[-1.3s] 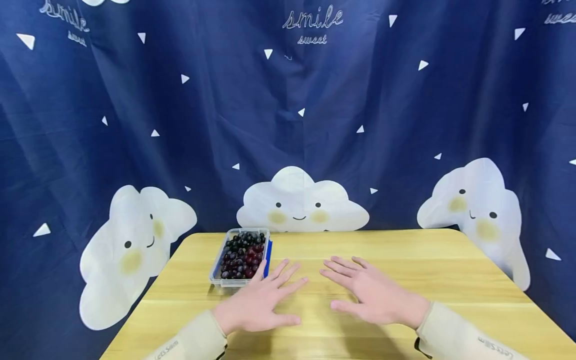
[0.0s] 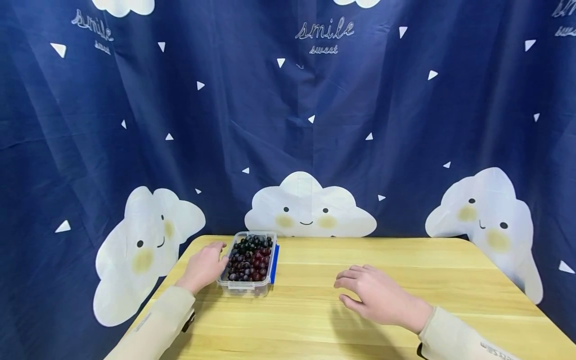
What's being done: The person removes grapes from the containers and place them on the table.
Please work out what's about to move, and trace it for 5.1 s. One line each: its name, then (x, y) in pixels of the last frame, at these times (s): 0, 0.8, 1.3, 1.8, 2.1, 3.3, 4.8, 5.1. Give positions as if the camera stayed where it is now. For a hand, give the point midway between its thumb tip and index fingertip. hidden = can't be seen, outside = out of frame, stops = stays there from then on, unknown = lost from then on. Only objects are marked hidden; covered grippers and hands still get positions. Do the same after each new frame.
clear plastic container with blue clips: (249, 261) (249, 261) (249, 261) (249, 261) (249, 261) (251, 262) (263, 266) (268, 267)
bunch of black grapes: (254, 243) (254, 243) (254, 243) (254, 243) (254, 243) (253, 245) (266, 247) (270, 248)
left hand: (223, 251) (225, 254) (226, 254) (225, 255) (226, 254) (226, 256) (237, 258) (241, 260)
right hand: (336, 295) (329, 294) (308, 273) (291, 263) (281, 256) (268, 269) (278, 263) (282, 265)

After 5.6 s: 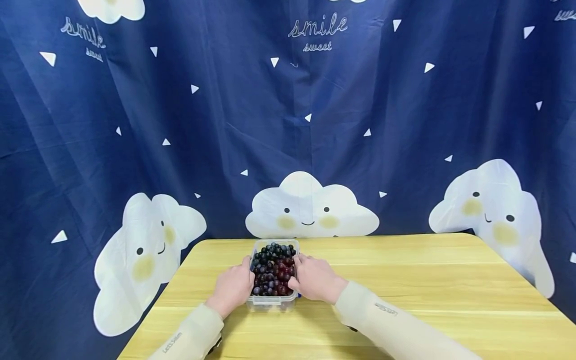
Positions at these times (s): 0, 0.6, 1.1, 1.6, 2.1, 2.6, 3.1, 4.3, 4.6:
clear plastic container with blue clips: (275, 272) (280, 276) (285, 279) (291, 283) (294, 287) stops
bunch of black grapes: (275, 253) (282, 255) (287, 257) (291, 260) stops
left hand: (248, 266) (253, 270) (259, 273) (264, 278) (267, 283) (268, 281) (267, 271) (270, 266) (270, 266)
right hand: (291, 269) (298, 272) (304, 274) (310, 280) (313, 283) stops

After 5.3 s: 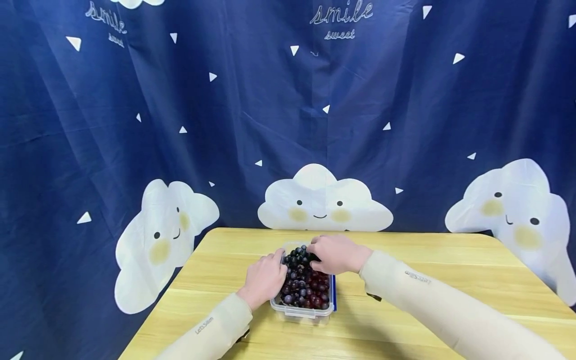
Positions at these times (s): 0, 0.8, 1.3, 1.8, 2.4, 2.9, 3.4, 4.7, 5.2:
right hand: (308, 260) (298, 251) (291, 255) (287, 256) (290, 261) (292, 266) (294, 268) (301, 264) (302, 258)

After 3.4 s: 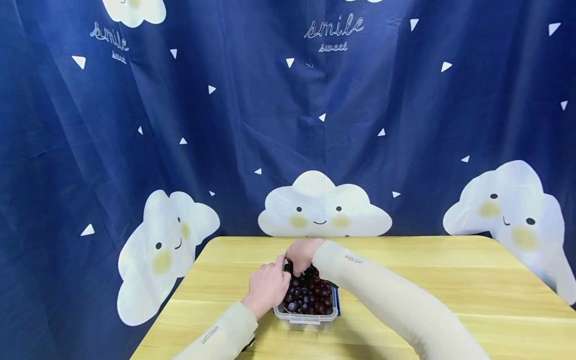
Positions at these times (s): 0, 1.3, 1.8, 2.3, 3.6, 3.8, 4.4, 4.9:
bunch of black grapes: (306, 269) (306, 268) (306, 263) (309, 257) (317, 248) (319, 246) (338, 250) (355, 260)
right hand: (294, 273) (301, 270) (302, 263) (303, 260) (310, 247) (313, 245) (331, 247) (348, 257)

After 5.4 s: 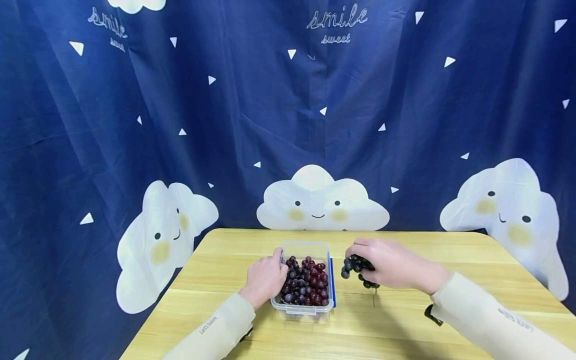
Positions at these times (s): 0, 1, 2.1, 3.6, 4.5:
bunch of black grapes: (361, 269) (359, 281) (358, 270) stops
right hand: (355, 266) (347, 273) (343, 255) (348, 260) (357, 278)

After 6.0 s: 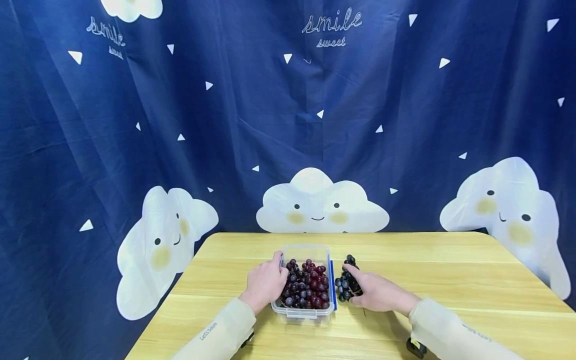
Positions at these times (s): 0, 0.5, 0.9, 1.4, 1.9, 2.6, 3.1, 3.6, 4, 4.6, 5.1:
right hand: (344, 284) (346, 282) (352, 275) (351, 269) (346, 265) (345, 266) (347, 263) (340, 259) (330, 256) (313, 256) (301, 257)

